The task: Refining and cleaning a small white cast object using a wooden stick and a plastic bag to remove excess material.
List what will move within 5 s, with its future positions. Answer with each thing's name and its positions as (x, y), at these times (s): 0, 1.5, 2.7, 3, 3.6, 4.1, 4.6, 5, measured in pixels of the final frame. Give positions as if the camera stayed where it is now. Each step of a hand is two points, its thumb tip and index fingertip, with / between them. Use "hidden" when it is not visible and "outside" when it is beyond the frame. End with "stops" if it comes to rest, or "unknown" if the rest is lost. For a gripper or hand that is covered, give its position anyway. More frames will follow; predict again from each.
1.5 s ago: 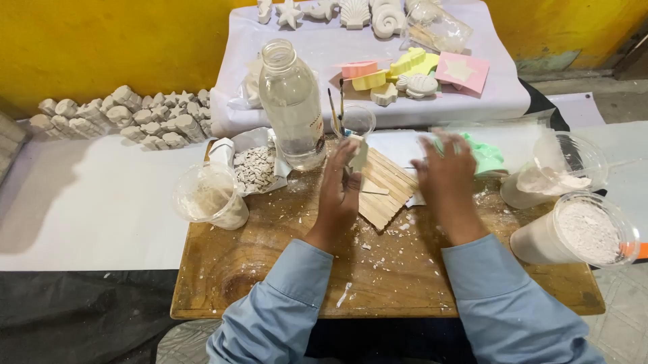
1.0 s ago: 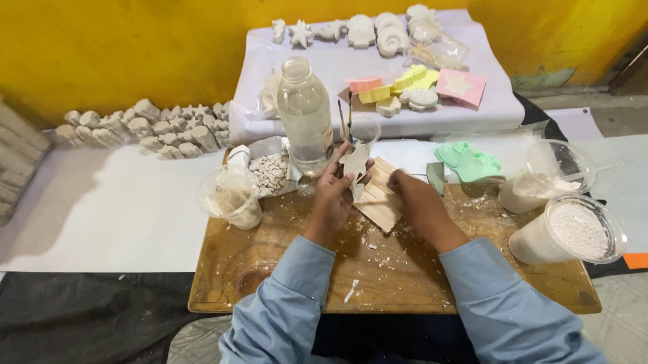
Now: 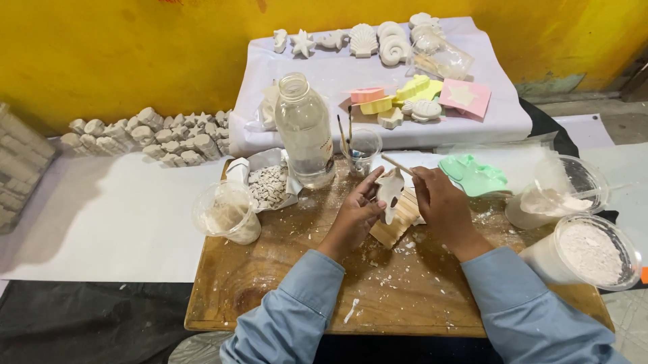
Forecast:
flat wooden stick: (401, 167) (384, 188) (386, 195) (385, 198) (408, 169) (396, 178) (398, 176) (392, 183)
left hand: (386, 205)/(378, 168) (379, 200)/(371, 168) (379, 191)/(377, 166) (373, 187)/(372, 166) (382, 197)/(383, 171) (374, 194)/(375, 169) stops
right hand: (415, 180)/(414, 172) (402, 198)/(399, 194) (406, 197)/(397, 193) (406, 197)/(396, 193) (426, 181)/(421, 177) (412, 188)/(407, 184) (411, 187)/(408, 183) (409, 193)/(405, 189)

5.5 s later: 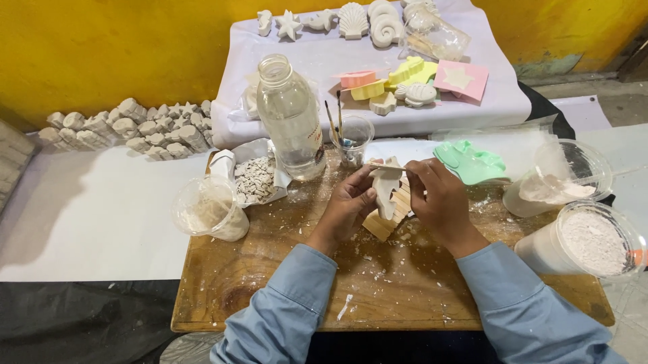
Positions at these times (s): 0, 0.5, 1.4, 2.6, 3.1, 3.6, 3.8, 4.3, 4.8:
small white plaster cast: (386, 183) (383, 181) (384, 184) (381, 179) (376, 173) (373, 172) stops
flat wooden stick: (391, 167) (391, 168) (392, 164) (391, 169) (381, 178) (377, 183) (375, 184) (373, 190) (384, 187)
left hand: (375, 193)/(375, 166) (370, 189)/(373, 162) (376, 190)/(377, 164) (371, 188)/(371, 162) (369, 181)/(367, 154) (365, 180)/(363, 151) (364, 178)/(361, 149) stops
right hand: (409, 173)/(406, 169) (412, 173)/(406, 170) (409, 171)/(406, 167) (405, 178)/(402, 175) (398, 183)/(394, 180) (395, 187)/(389, 187) (394, 190)/(388, 191) (395, 191)/(387, 189) (401, 188)/(394, 188)

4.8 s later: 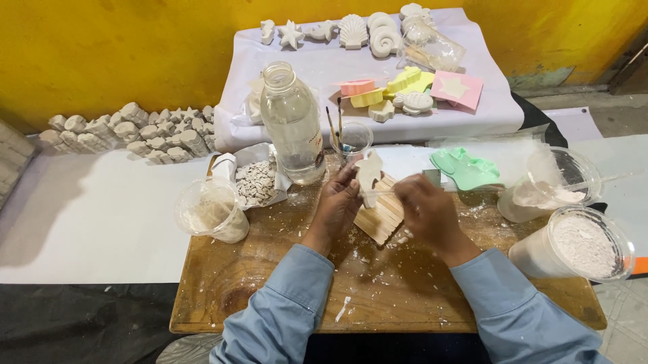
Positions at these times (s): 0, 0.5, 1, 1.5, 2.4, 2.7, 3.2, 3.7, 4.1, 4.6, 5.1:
small white plaster cast: (369, 175) (368, 185) (365, 187) (366, 186) (366, 188) (364, 186) stops
flat wooden stick: (382, 191) (404, 161) (383, 172) (381, 174) (382, 174) (380, 174) (380, 173) (382, 174) (369, 179) (367, 186) (368, 184)
left hand: (359, 180)/(360, 155) (352, 178)/(370, 169) (350, 180)/(369, 173) (354, 180)/(368, 175) (355, 186)/(365, 181) (351, 183)/(361, 178) (352, 179)/(361, 174) (353, 183)/(364, 178) (351, 173)/(366, 164) stops
right hand: (398, 193)/(392, 192) (415, 176)/(413, 165) (397, 184)/(392, 175) (393, 184)/(390, 178) (395, 185)/(392, 180) (394, 184)/(391, 180) (394, 184)/(393, 180) (395, 185)/(392, 178) (384, 194)/(383, 189) (378, 202)/(379, 196) (381, 201)/(383, 199)

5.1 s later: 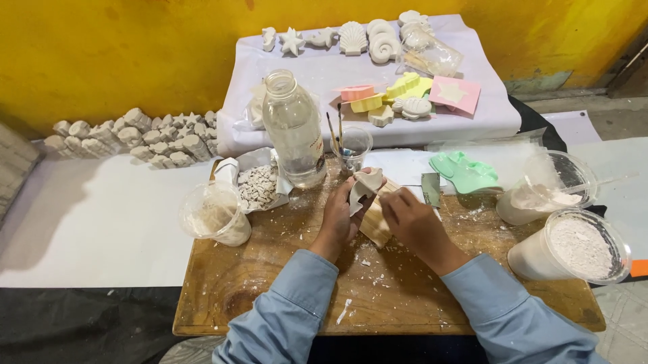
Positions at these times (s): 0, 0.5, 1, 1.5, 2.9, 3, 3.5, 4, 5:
small white plaster cast: (363, 187) (362, 186) (361, 186) (360, 185) (381, 187) (379, 186) stops
flat wooden stick: (369, 188) (365, 194) (378, 200) (361, 195) (398, 171) (392, 174) (387, 174) (385, 180) (386, 181)
left hand: (354, 180)/(369, 169) (349, 179)/(366, 168) (348, 178)/(365, 167) (345, 177)/(362, 165) (374, 190)/(379, 175) (372, 190)/(375, 172) (378, 195)/(370, 168) (376, 196)/(349, 161) (375, 194)/(349, 160)
right hand: (381, 205)/(383, 203) (375, 208)/(378, 204) (385, 203)/(386, 203) (372, 211)/(376, 208) (410, 185)/(410, 178) (405, 186)/(406, 178) (400, 188)/(399, 177) (396, 194)/(393, 185) (397, 191)/(396, 185)

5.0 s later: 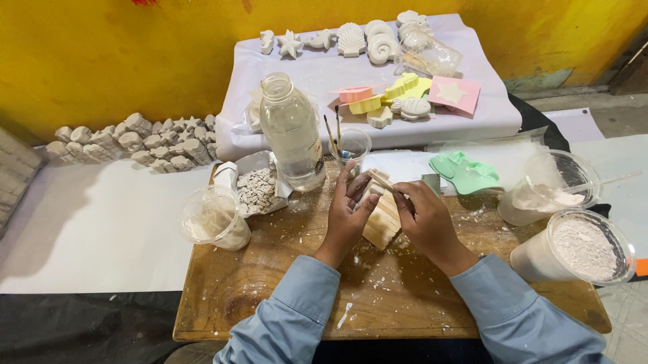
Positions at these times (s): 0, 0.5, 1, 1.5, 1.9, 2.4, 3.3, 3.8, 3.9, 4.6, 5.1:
small white plaster cast: (374, 188) (369, 195) (367, 195) (366, 191) (366, 192) (366, 191) (364, 190) (360, 189) (362, 189) (366, 193) (373, 197)
flat wooden stick: (384, 183) (382, 183) (373, 187) (373, 186) (369, 194) (363, 198) (356, 212) (385, 180) (380, 179) (396, 172) (389, 176)
left hand: (373, 197)/(346, 162) (363, 190)/(362, 171) (371, 204)/(367, 172) (371, 212)/(367, 171) (352, 197)/(363, 170) (356, 194)/(365, 171) (351, 191)/(362, 165) (345, 184)/(358, 168) (347, 184)/(359, 168) (356, 190)/(365, 176) (364, 194)/(378, 178)
right hand: (395, 193)/(394, 187) (394, 194)/(394, 186) (391, 201)/(385, 190) (393, 196)/(386, 187) (385, 203)/(378, 195) (383, 208)/(374, 199) (377, 222)/(367, 211) (397, 192)/(395, 180) (394, 192)/(391, 183) (411, 181)/(408, 175) (403, 186)/(401, 175)

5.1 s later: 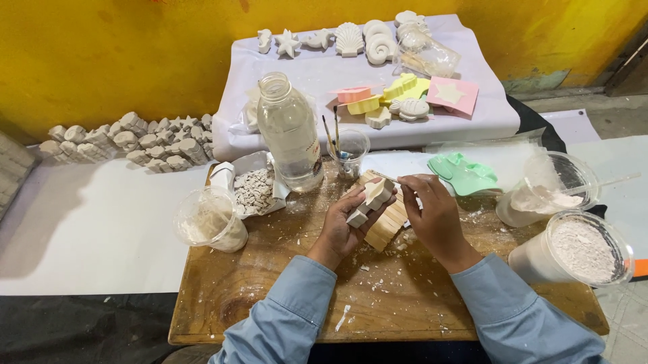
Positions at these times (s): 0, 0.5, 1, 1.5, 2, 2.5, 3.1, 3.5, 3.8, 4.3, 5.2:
small white plaster cast: (372, 198) (366, 196) (365, 195) (365, 194) (362, 191) (363, 188) (368, 195) (364, 194) (364, 193) (363, 193) (357, 189)
flat wooden stick: (389, 178) (379, 184) (372, 187) (369, 188) (365, 191) (369, 196) (436, 204) stops
left hand: (363, 195)/(377, 179) (360, 193)/(370, 181) (357, 193)/(366, 186) (356, 191)/(367, 179) (350, 189)/(361, 174) (347, 188)/(356, 167) (345, 188)/(357, 172) (344, 185)/(356, 169) (349, 185)/(358, 168) (347, 186)/(355, 168) (344, 184)/(350, 165)
right hand: (403, 188)/(401, 177) (393, 196)/(391, 186) (391, 199)/(386, 190) (385, 202)/(383, 193) (381, 203)/(379, 194) (382, 204)/(380, 195) (370, 217)/(367, 182) (377, 240)/(355, 217) (372, 241)/(356, 210) (385, 224)/(370, 193) (377, 243)/(354, 220)

